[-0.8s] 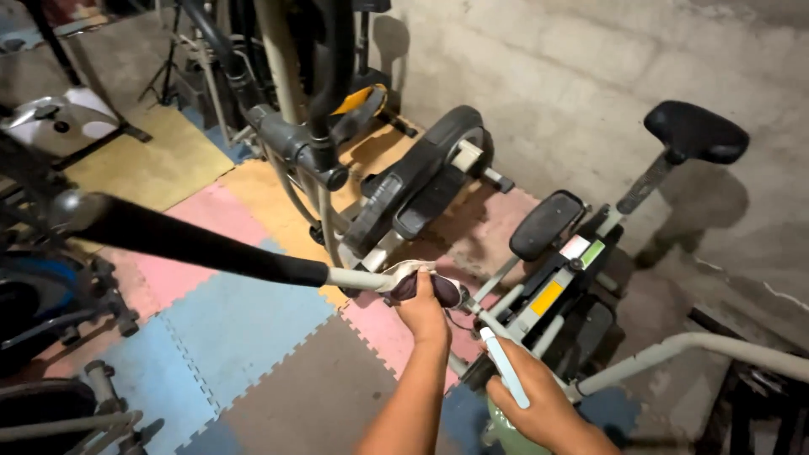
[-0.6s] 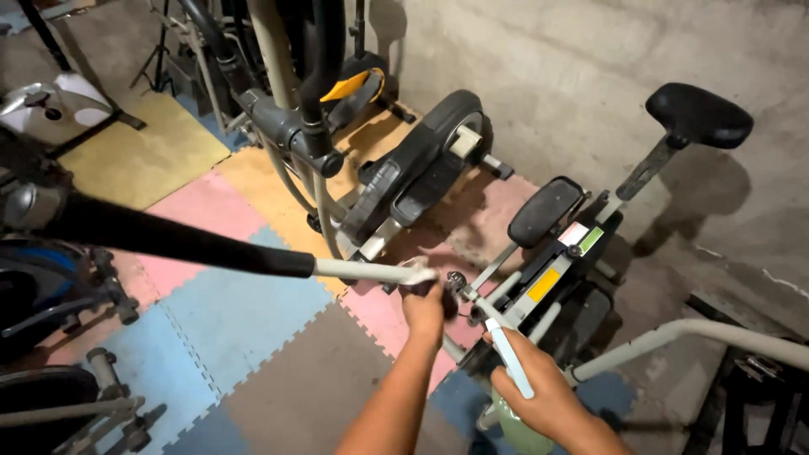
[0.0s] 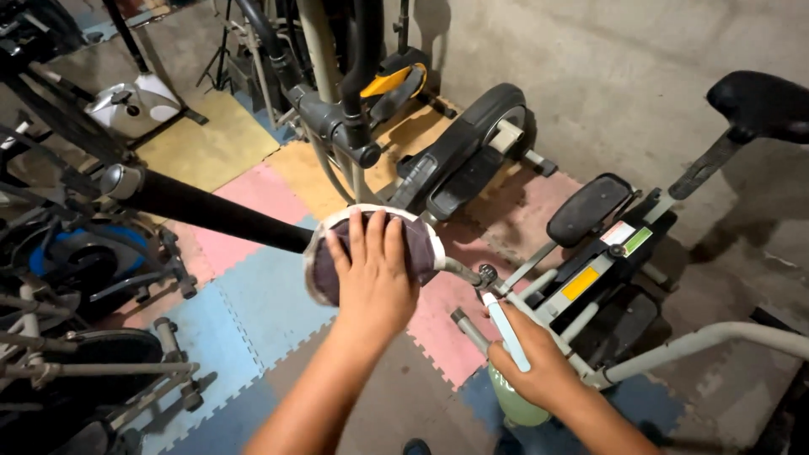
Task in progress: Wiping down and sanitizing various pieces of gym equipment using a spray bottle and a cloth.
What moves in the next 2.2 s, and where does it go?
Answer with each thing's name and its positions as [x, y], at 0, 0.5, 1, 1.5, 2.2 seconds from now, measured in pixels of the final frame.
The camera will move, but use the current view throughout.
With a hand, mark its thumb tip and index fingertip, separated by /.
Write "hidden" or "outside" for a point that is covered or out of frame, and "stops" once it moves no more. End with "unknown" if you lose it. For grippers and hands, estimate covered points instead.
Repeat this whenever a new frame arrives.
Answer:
dark purple cloth with white trim: [372, 253] [383, 260] [427, 262] [434, 282] [427, 295]
green spray bottle with light blue trigger head: [514, 367] [510, 372] [509, 372] [513, 371] [499, 359]
left hand: [413, 270]/[392, 220] [392, 260]/[385, 235] [438, 256]/[434, 246] [423, 277]/[434, 268] [420, 300]/[436, 279]
right hand: [497, 349]/[488, 308] [492, 355]/[486, 319] [492, 358]/[493, 322] [499, 359]/[501, 325] [487, 355]/[485, 321]

